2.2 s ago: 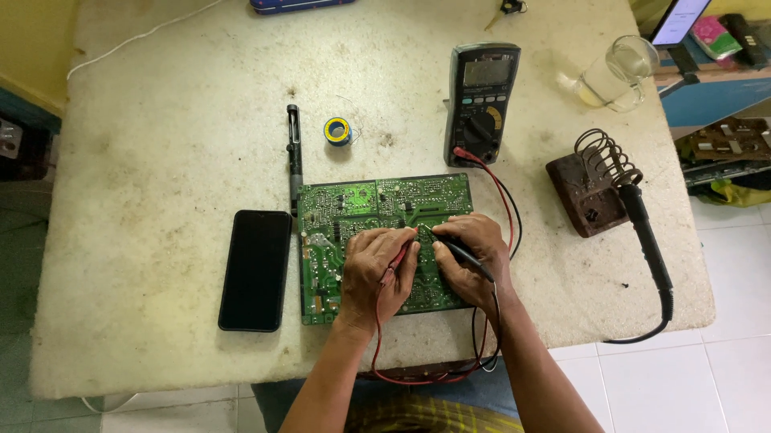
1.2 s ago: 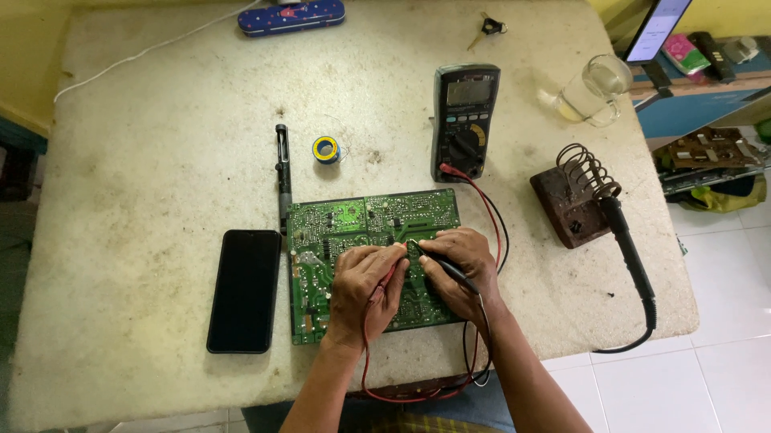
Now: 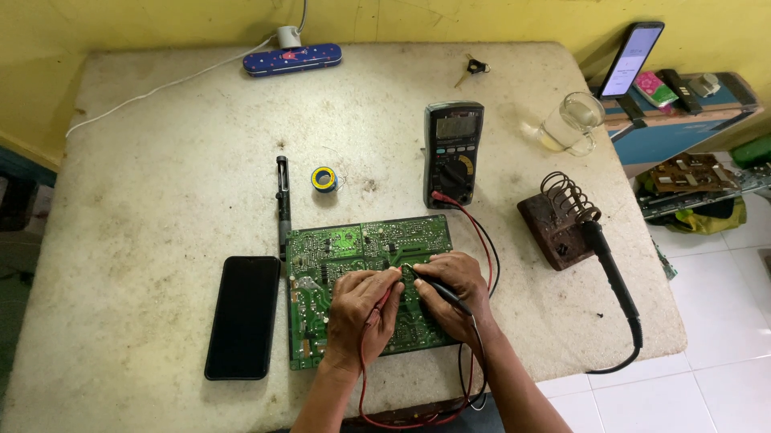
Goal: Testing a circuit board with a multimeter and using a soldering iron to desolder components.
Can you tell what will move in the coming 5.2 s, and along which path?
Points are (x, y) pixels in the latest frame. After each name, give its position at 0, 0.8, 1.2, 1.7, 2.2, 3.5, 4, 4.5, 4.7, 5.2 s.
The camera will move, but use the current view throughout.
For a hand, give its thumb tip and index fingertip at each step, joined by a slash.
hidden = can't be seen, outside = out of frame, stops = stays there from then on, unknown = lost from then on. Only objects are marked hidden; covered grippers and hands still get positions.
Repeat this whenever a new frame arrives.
red multimeter probe: (382, 301) (382, 301) (383, 300) (383, 301) (386, 299) (411, 286) stops
black multimeter probe: (441, 290) (441, 290) (442, 290) (442, 291) (468, 299) (468, 285) stops
left hand: (400, 286)/(399, 271) (400, 286)/(400, 271) (400, 286)/(400, 271) (400, 285)/(400, 278) (404, 290)/(404, 279) (430, 276)/(430, 263) stops
right hand: (416, 281)/(415, 269) (417, 282)/(415, 268) (416, 281)/(414, 268) (417, 282)/(415, 268) (449, 276)/(447, 267) (453, 273)/(455, 270) (455, 271)/(455, 268) (452, 272)/(453, 268) (455, 277)/(452, 268) (456, 277)/(452, 268)

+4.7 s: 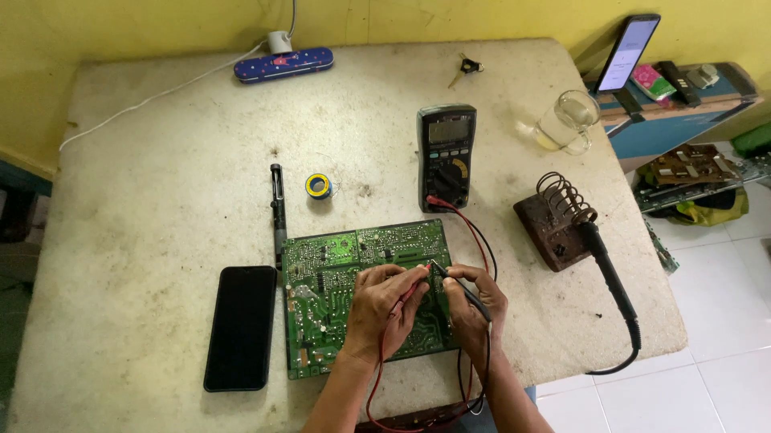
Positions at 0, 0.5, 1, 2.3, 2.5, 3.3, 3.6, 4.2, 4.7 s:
red multimeter probe: (408, 293) (409, 290) (408, 292) (349, 330) (334, 346) (309, 360) (317, 359) (319, 355) (323, 354)
black multimeter probe: (465, 292) (466, 291) (465, 291) (442, 327) (441, 322) (418, 334) (381, 321) stops
left hand: (425, 285)/(426, 269) (425, 283)/(428, 268) (425, 281)/(427, 267) (363, 319)/(363, 304) (345, 339)/(345, 322) (319, 344)/(319, 335) (329, 342)/(330, 334) (328, 339)/(333, 330) (335, 340)/(337, 330)
right hand: (452, 281)/(449, 272) (453, 281)/(449, 272) (453, 281)/(450, 272) (426, 316)/(426, 308) (426, 309)/(426, 301) (404, 326)/(404, 322) (365, 315)/(363, 310) stops

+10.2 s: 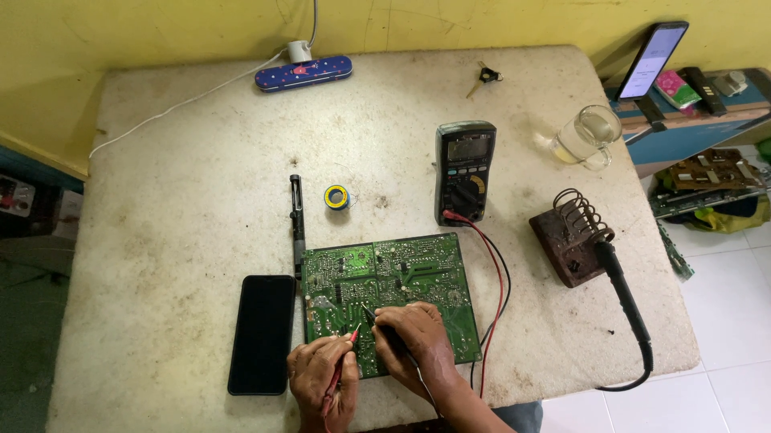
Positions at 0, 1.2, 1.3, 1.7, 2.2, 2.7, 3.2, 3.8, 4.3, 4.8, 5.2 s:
black multimeter probe: (390, 336) (391, 336) (391, 336) (391, 336) (391, 336) (400, 323) (397, 315) stops
right hand: (375, 330)/(375, 325) (375, 331)/(377, 326) (375, 331)/(377, 326) (376, 331)/(376, 325) (376, 331)/(376, 326) (386, 316)/(386, 305) (384, 306)/(384, 298) stops

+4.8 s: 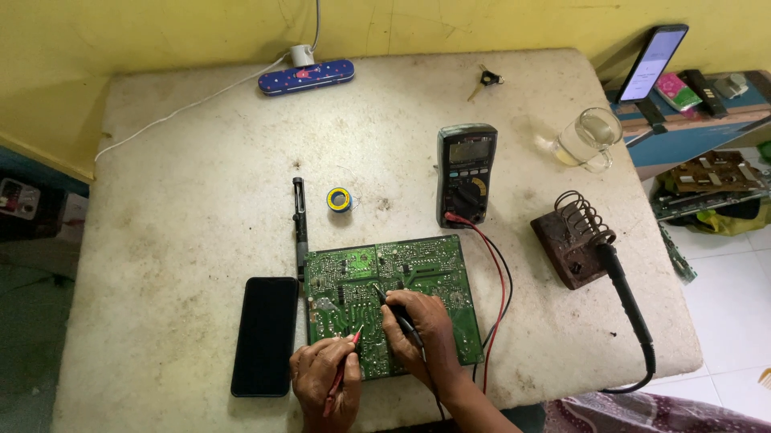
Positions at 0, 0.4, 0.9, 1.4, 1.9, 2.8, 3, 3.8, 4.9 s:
black multimeter probe: (401, 318) (401, 316) (399, 314) (400, 315) (400, 315) (401, 316) (399, 315) (400, 317) (393, 302)
right hand: (385, 310)/(384, 304) (385, 310)/(384, 301) (385, 310)/(385, 300) (385, 310)/(384, 301) (385, 309)/(386, 300) (386, 310)/(385, 301) (385, 310)/(385, 301) (385, 310)/(384, 302) (374, 290)/(374, 284)

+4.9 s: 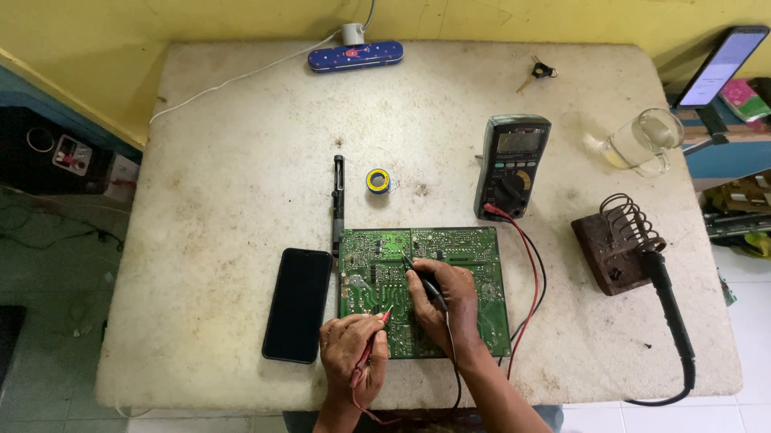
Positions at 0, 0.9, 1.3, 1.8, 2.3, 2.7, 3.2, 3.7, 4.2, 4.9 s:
green and brown circuit board: (422, 292) (422, 292) (422, 292) (422, 292) (419, 293) (422, 293) (428, 300) (443, 332) (410, 321) (411, 333)
red multimeter probe: (371, 342) (372, 340) (372, 340) (373, 340) (326, 382) (322, 383) (296, 381) (286, 395) (307, 390) (327, 407)
black multimeter probe: (428, 285) (428, 286) (428, 286) (429, 287) (513, 325) (515, 338) (554, 344) (584, 343) (472, 257) (451, 265)
left hand: (381, 332)/(385, 325) (381, 331)/(385, 323) (381, 332)/(385, 324) (382, 332)/(386, 324) (337, 350)/(352, 332) (337, 349)/(344, 328) (328, 347)/(331, 324) (326, 339)/(337, 329) (312, 356)/(324, 345) (346, 373)/(328, 356)
right hand: (410, 272)/(411, 266) (411, 275)/(413, 266) (410, 275)/(412, 266) (411, 275)/(412, 267) (504, 307)/(490, 279) (515, 326)/(502, 301) (533, 330)/(525, 314) (561, 315)/(545, 307) (448, 230)/(440, 235) (427, 246)/(427, 245)

